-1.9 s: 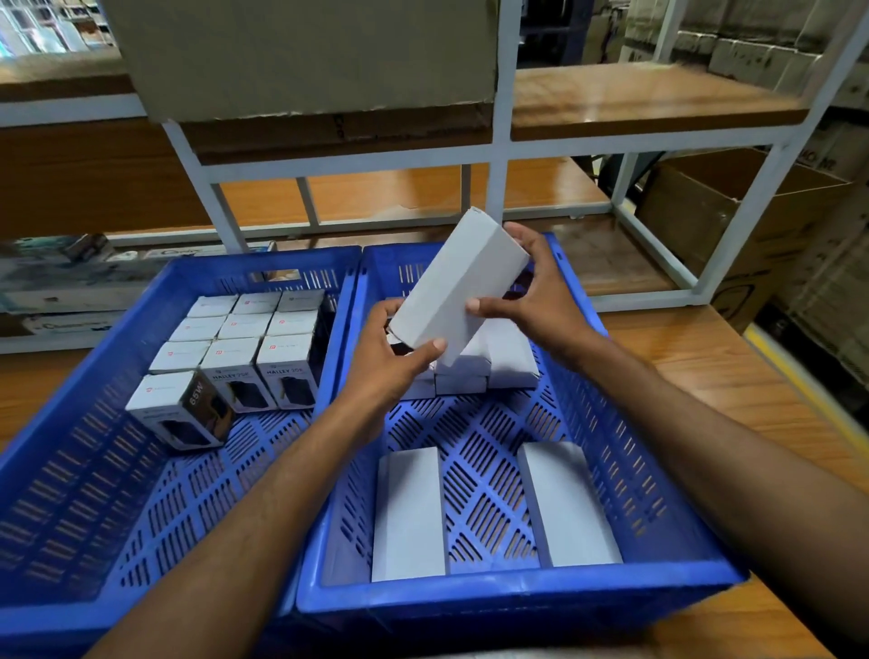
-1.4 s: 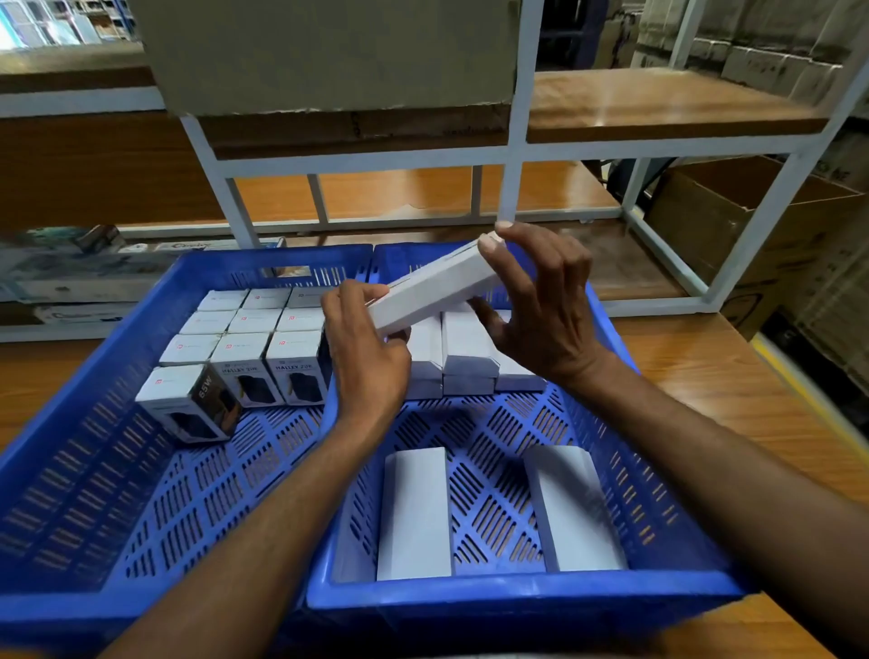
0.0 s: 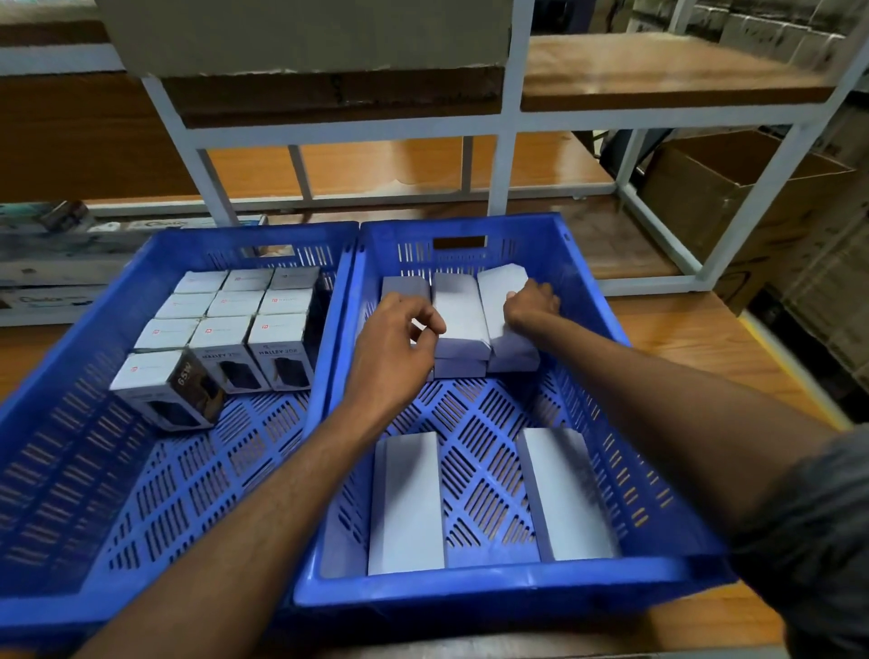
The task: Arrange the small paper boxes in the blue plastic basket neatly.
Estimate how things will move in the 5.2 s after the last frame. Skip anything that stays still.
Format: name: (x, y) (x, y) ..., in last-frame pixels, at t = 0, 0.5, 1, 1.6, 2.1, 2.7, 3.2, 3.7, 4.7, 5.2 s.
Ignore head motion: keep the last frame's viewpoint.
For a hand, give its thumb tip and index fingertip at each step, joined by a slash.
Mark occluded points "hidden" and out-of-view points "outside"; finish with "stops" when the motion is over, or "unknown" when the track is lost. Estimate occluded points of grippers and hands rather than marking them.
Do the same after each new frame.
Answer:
white paper box: (407, 503) (407, 503) (404, 502) (442, 333) (436, 260) (382, 255) (432, 270) (436, 273) (390, 292) (383, 292)
left hand: (428, 327)/(442, 329) (415, 319)/(429, 321) (390, 316)/(415, 312) (432, 284)/(417, 292) (412, 279)/(392, 243) (361, 254)/(374, 233) (418, 299)/(378, 239) (386, 300)/(387, 267) (345, 302)/(348, 277) (357, 304)/(372, 282)
right hand: (515, 296)/(532, 289) (490, 305)/(491, 282) (398, 494)/(411, 437) (456, 270)/(456, 273) (448, 261)/(476, 202) (420, 339)/(412, 265) (425, 292)/(444, 237) (449, 290)/(453, 249) (393, 277)/(438, 274) (397, 347)/(425, 279)

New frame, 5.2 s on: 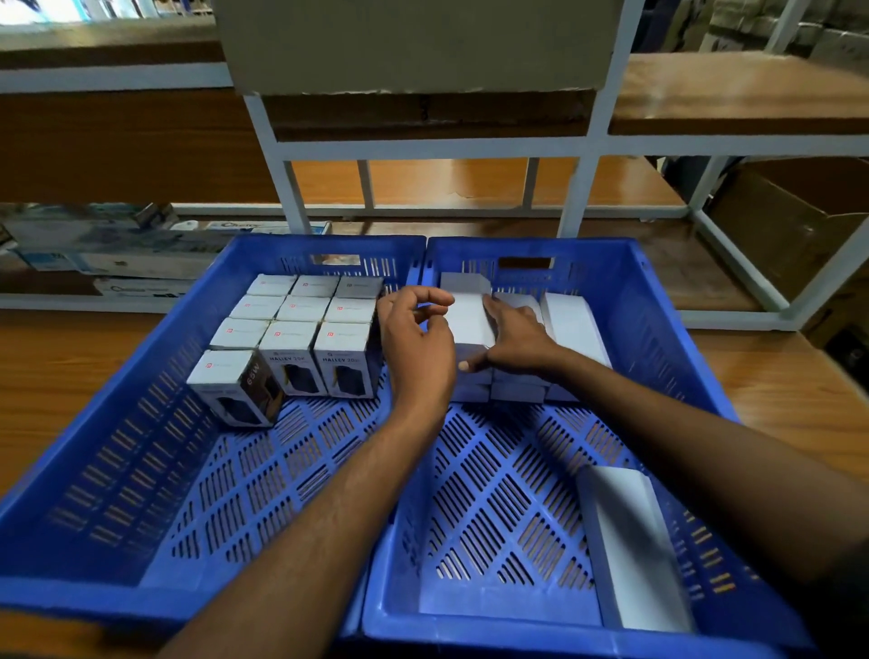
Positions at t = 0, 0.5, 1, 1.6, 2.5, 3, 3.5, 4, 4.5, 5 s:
white paper box: (634, 548) (634, 548) (640, 544) (531, 355) (527, 316) (539, 309) (587, 293) (541, 296) (529, 308) (526, 320)
left hand: (430, 322)/(449, 303) (514, 365)/(514, 351) (549, 480)/(536, 457) (504, 316)/(499, 312) (467, 306)/(490, 307) (443, 278)/(504, 308) (501, 311)/(504, 311) (464, 297)/(466, 297) stops
right hand: (458, 366)/(489, 298) (569, 459)/(556, 431) (622, 516)/(577, 466) (543, 330)/(535, 317) (552, 324)/(570, 256) (556, 300)/(553, 305) (581, 310)/(530, 324) (545, 289)/(555, 311) (544, 303)/(547, 304) (500, 307)/(518, 321)

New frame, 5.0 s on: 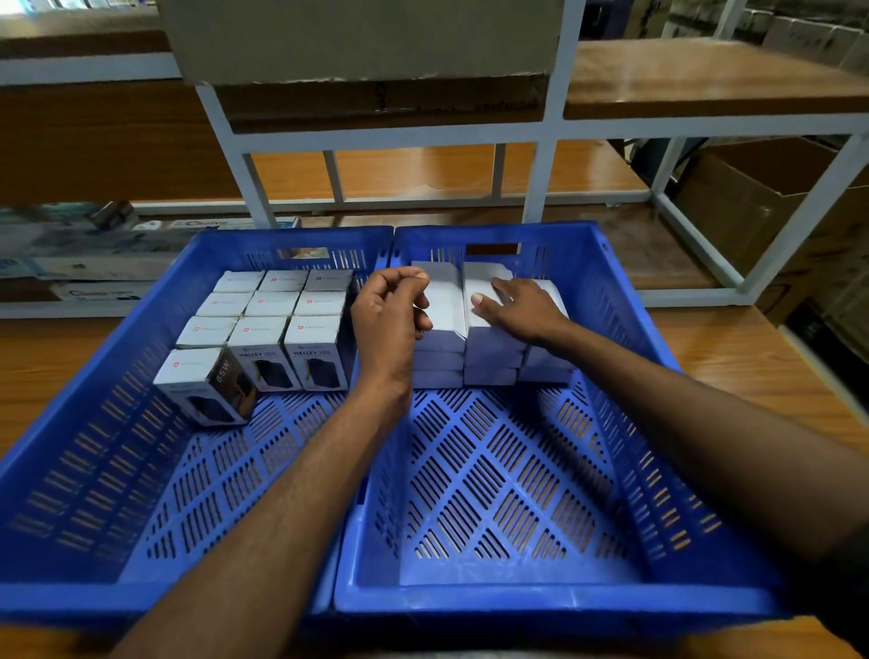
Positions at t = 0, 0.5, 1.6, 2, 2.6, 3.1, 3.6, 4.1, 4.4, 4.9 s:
left hand: (421, 280)/(423, 278) (424, 283)/(426, 280) (431, 286)/(433, 287) (396, 274)/(398, 273) (322, 306)/(329, 304) (357, 348)/(386, 365) (309, 380)/(318, 363) (212, 394)/(222, 325) (269, 410)/(273, 334) (398, 640)/(403, 505)
right hand: (466, 292)/(486, 306) (507, 278)/(531, 271) (436, 340)/(450, 298) (432, 347)/(456, 277) (391, 303)/(398, 295) (356, 338)/(345, 323) (332, 347)/(320, 331) (282, 384)/(286, 324) (283, 374)/(290, 332) (432, 526)/(466, 551)

